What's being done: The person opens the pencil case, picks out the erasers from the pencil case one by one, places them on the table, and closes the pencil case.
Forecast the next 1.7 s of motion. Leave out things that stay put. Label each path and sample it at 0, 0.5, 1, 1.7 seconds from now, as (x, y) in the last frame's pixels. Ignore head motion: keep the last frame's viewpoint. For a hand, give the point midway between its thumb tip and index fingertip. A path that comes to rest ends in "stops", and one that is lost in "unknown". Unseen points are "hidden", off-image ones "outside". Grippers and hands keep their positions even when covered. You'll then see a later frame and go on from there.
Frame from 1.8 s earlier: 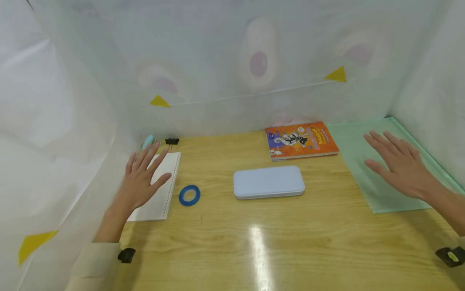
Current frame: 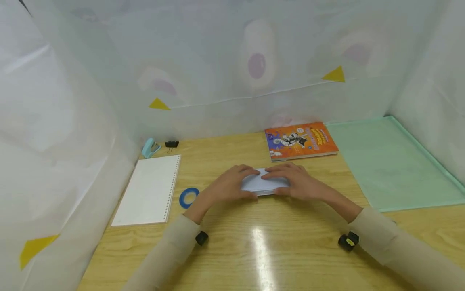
left hand: (260, 184) (259, 172) (259, 171) (260, 183)
right hand: (271, 185) (269, 174) (270, 170) (278, 182)

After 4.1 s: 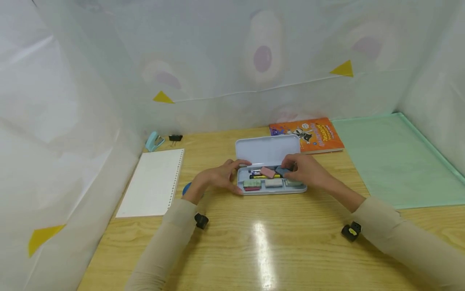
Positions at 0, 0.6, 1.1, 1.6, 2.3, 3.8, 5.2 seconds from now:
dark blue eraser: (282, 171) (291, 164) (310, 161) stops
light pink eraser: (267, 172) (267, 172) (267, 172) (267, 172) (267, 172) (276, 167) (333, 159)
right hand: (285, 173) (296, 163) (315, 156) (320, 158) (293, 163) (277, 165) (338, 155)

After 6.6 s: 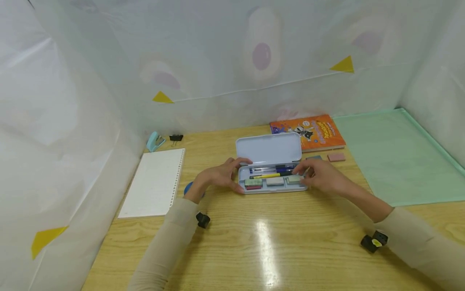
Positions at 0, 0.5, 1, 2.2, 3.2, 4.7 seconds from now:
pale green-white eraser: (295, 178) (296, 177) (316, 162) (318, 169) hidden hidden
right hand: (299, 179) (300, 179) (318, 163) (325, 162) (298, 182) (297, 185)

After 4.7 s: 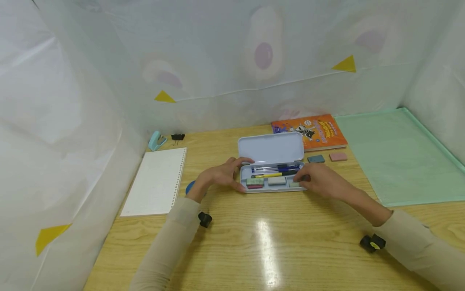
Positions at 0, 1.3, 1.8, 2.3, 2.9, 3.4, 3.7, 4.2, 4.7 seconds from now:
pale green-white eraser: (295, 180) (338, 165) stops
white eraser: (277, 180) (277, 180) (277, 180) (277, 180) (277, 180) (277, 181) (281, 179) (290, 179) (317, 168)
right hand: (299, 184) (341, 161) (355, 155) (321, 168) (282, 178) (281, 181) (285, 180) (295, 178) (321, 164)

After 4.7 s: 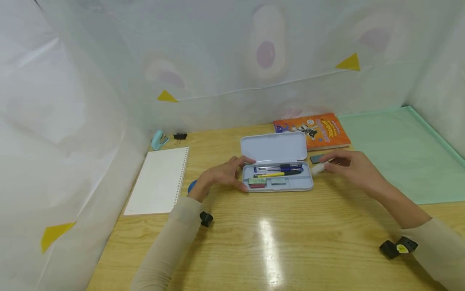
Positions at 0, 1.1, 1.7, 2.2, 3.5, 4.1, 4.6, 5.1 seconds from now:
white eraser: (320, 168) (327, 175) stops
light blue eraser: (279, 181) (279, 181) (279, 181) (279, 181) (280, 182) (310, 173) (342, 172) (348, 172)
right hand: (324, 164) (339, 167) (298, 180) (283, 184) (281, 179) (315, 171) (348, 169) (355, 170)

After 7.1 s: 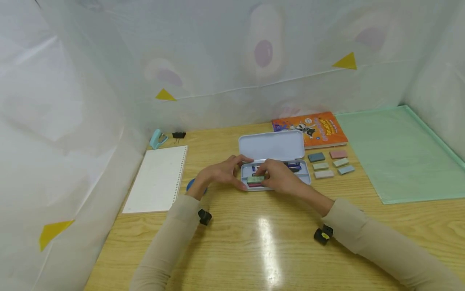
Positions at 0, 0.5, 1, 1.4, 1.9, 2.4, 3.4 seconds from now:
green patterned eraser: (255, 179) (269, 176) (313, 170) (325, 181) (328, 184) stops
right hand: (261, 180) (276, 176) (319, 168) (331, 178) (338, 177) (318, 175) (261, 188)

